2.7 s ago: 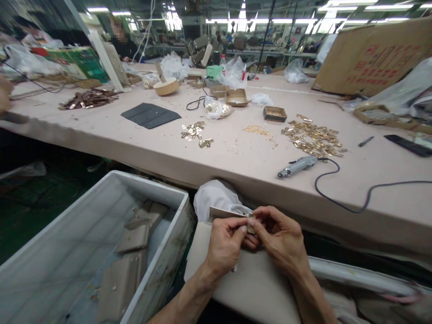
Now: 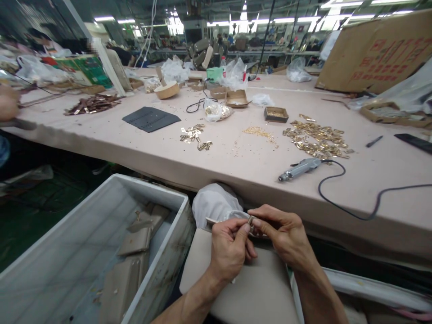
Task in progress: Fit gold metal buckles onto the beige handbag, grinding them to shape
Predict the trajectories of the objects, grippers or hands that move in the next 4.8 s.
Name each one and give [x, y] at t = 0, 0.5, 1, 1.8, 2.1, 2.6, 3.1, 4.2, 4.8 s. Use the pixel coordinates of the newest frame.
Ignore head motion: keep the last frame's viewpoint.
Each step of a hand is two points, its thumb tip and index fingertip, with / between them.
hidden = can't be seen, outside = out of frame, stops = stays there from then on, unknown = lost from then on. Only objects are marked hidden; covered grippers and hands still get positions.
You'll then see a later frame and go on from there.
beige handbag: [243, 283] [240, 280] [241, 282] [243, 281] [242, 282] [242, 282] [239, 275] [212, 253] [216, 254]
gold buckle piece: [250, 221] [252, 222] [251, 223] [251, 221] [253, 222] [253, 223] [252, 215] [237, 212] [237, 209]
gold slotted buckle plate: hidden hidden hidden hidden hidden hidden hidden [195, 145] [223, 160]
left hand: [252, 223]/[256, 225] [253, 223]/[256, 229] [256, 222]/[255, 225] [259, 222]/[253, 225] [254, 221]/[254, 224] [254, 220]/[255, 226] [254, 221]/[253, 225] [235, 220]/[237, 219] [239, 211]/[238, 216]
right hand: [252, 220]/[248, 214] [249, 211]/[251, 219] [251, 211]/[250, 212] [249, 212]/[251, 217] [252, 210]/[252, 216] [251, 212]/[251, 216] [252, 201]/[252, 201] [198, 144]/[196, 144] [220, 151]/[225, 152]

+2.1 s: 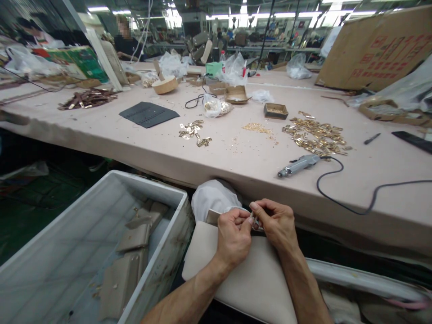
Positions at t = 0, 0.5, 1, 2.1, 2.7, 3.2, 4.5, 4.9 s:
beige handbag: [242, 274] [242, 275] [239, 268] [212, 248] [216, 248] [238, 255] [243, 262] [241, 262]
gold buckle piece: [252, 217] [253, 218] [252, 210] [237, 207] [237, 204] [251, 204] [255, 206] [253, 207]
gold slotted buckle plate: hidden hidden hidden [195, 141] [223, 155] [259, 205] [258, 208] [256, 209]
left hand: [254, 216]/[254, 219] [254, 215]/[255, 220] [254, 216]/[253, 220] [235, 215]/[237, 214] [239, 206]/[238, 211] [255, 205]/[252, 210] [256, 212]/[262, 207] [256, 212]/[260, 208]
right hand: [252, 205]/[252, 211] [251, 207]/[251, 211] [252, 196]/[252, 196] [197, 140]/[196, 140] [220, 145]/[226, 147] [263, 203]/[264, 194] [262, 202]/[260, 201] [258, 203]/[258, 201]

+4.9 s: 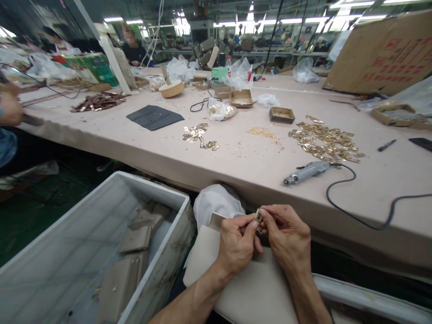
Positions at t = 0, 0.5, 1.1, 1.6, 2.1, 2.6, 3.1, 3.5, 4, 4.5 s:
beige handbag: [243, 277] [243, 280] [244, 282] [243, 281] [243, 282] [241, 286] stops
gold slotted buckle plate: [260, 219] [259, 223] [263, 222] [260, 221] [261, 222] [263, 223] [264, 224] [262, 222] [262, 224] [257, 228]
left hand: [260, 222]/[265, 217] [259, 222]/[266, 219] [262, 229]/[267, 223] [261, 227]/[266, 227] [261, 230]/[263, 222] [260, 235]/[264, 221] [262, 233]/[264, 222] [261, 232]/[264, 221] [264, 225]/[269, 227] [258, 228]/[264, 238]
right hand: [263, 212]/[262, 209] [258, 214]/[258, 211] [264, 213]/[265, 212] [264, 214]/[262, 213] [264, 217]/[261, 213] [262, 219]/[259, 216] [268, 231]/[261, 219] [264, 223]/[260, 218] [265, 223]/[260, 216] [257, 221]/[254, 223]

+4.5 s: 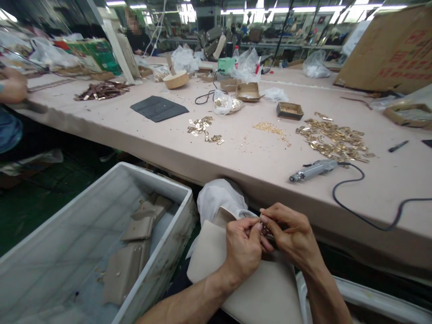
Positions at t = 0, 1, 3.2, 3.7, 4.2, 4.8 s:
beige handbag: [244, 277] [241, 253] hidden hidden [265, 245] [259, 251]
gold slotted buckle plate: [262, 223] [264, 216] hidden hidden [273, 213] [265, 216]
gray corded rotary tool: [314, 170] [314, 170] hidden hidden [342, 178] [305, 153]
left hand: [263, 223]/[268, 233] [264, 217]/[266, 224] unknown
right hand: [262, 216]/[259, 218] [290, 174]/[294, 170] unknown

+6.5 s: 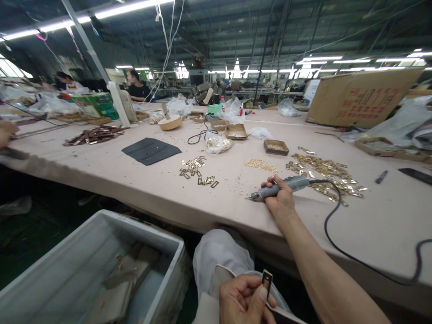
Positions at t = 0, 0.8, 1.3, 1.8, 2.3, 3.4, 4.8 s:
beige handbag: [233, 310] [231, 312] [231, 311] [232, 313] outside outside hidden
gray corded rotary tool: [279, 188] [272, 186] [273, 185] [274, 186] [281, 186] [382, 288] hidden
left hand: [267, 286]/[271, 291] [267, 287]/[271, 290] [267, 288]/[270, 291] [268, 288]/[270, 291] [269, 279]/[271, 287] [278, 288]/[280, 296] unknown
right hand: [277, 172]/[277, 179] [275, 169]/[269, 178] [274, 169]/[269, 178] [276, 169]/[271, 178] [288, 168]/[279, 178] [329, 259]/[327, 265] unknown

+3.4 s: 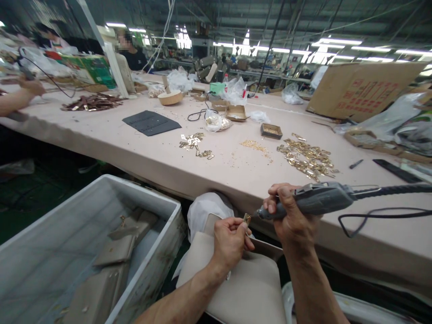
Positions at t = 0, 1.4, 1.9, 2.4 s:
beige handbag: [231, 279] hidden hidden [258, 269]
gold slotted buckle plate: [247, 220] hidden hidden [257, 240]
gray corded rotary tool: [307, 201] hidden hidden [337, 228]

